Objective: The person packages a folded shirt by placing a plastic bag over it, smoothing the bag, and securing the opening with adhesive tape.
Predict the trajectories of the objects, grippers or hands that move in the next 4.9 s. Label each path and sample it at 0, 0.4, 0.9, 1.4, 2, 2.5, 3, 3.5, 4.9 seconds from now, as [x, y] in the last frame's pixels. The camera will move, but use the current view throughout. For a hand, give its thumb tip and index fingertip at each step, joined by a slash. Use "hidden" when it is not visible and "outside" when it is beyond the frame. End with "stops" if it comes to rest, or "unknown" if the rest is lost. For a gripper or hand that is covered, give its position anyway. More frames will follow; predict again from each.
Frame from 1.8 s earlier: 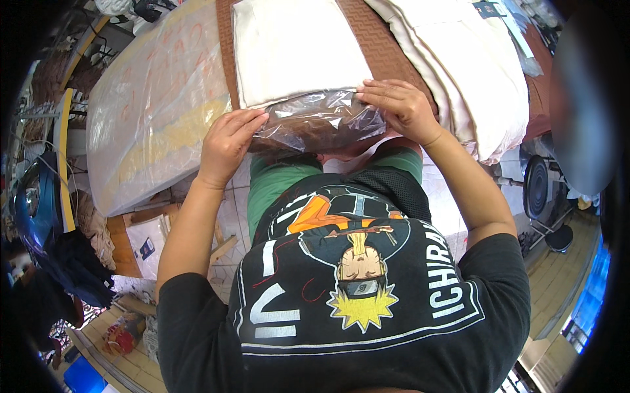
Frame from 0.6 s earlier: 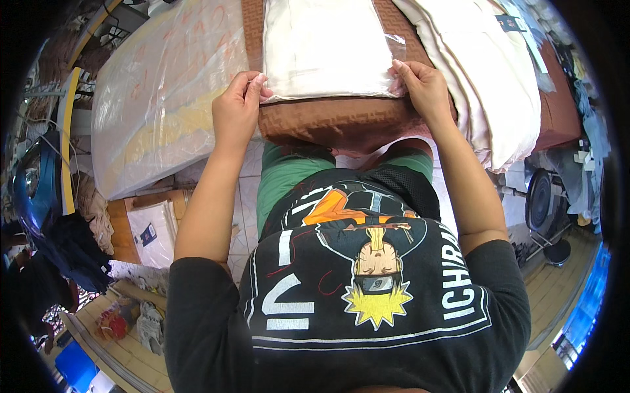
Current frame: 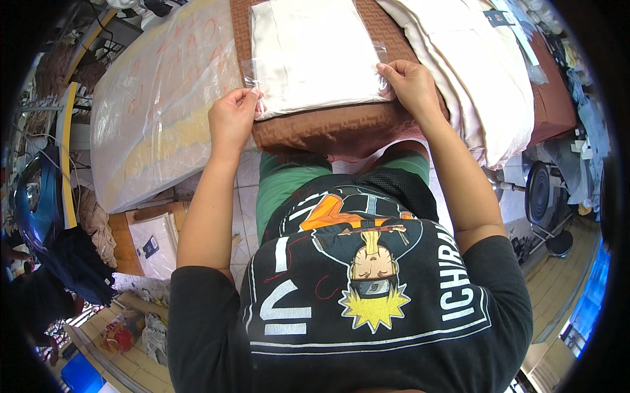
left hand: [256, 91]/[260, 98] [255, 96]/[248, 92] [342, 91]/[325, 55] [335, 94]/[326, 57] [308, 30]/[284, 10] unknown
right hand: [382, 66]/[384, 74] [381, 67]/[385, 74] [381, 70]/[388, 74] [322, 94]/[325, 56] [313, 23]/outside unknown

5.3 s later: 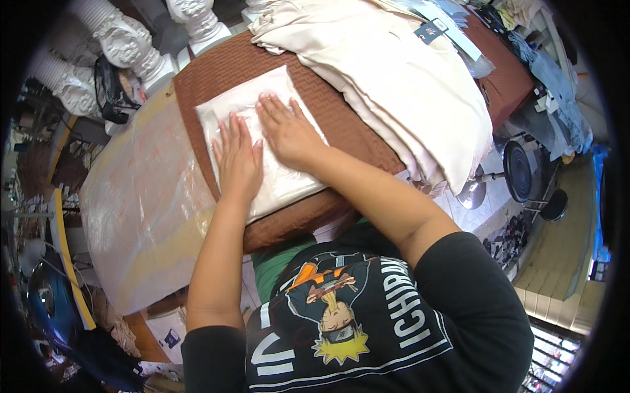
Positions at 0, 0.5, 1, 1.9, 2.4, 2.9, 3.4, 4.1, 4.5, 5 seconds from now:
folded cream shirt in clear plastic bag: [266, 140] [266, 140] [266, 140] [266, 140] [266, 140] [266, 140] [266, 140] [266, 140] [266, 144] [256, 103]
left hand: [258, 140]/[239, 117] [257, 143]/[240, 120] [256, 137]/[240, 120] [252, 117]/[234, 101] [252, 118]/[234, 101] [255, 120]/[235, 101] [243, 106]/[226, 90] [225, 185]/[214, 162] [245, 223]/[253, 195] [182, 142]/[181, 117]
right hand: [266, 130]/[259, 104] [266, 134]/[261, 108] [265, 132]/[260, 108] [258, 115]/[258, 90] [259, 115]/[258, 91] [260, 115]/[259, 91] [259, 94]/[256, 69] [315, 133]/[311, 103] [329, 187]/[319, 156] [333, 97]/[330, 83]

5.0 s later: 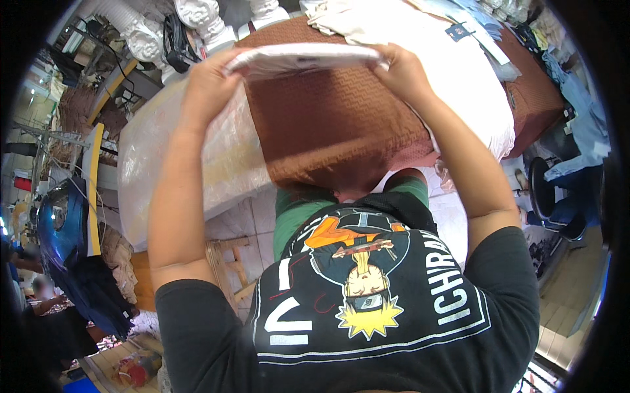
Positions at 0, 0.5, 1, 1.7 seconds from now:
folded cream shirt in clear plastic bag: [307, 57] [319, 120] [322, 136] [304, 106]
left hand: [244, 70]/[248, 53] [253, 81]/[259, 86] [254, 96]/[259, 102] [416, 187]/[441, 150]
right hand: [368, 61]/[367, 51] [350, 54]/[350, 56] [348, 70]/[349, 75] [374, 67]/[371, 66]

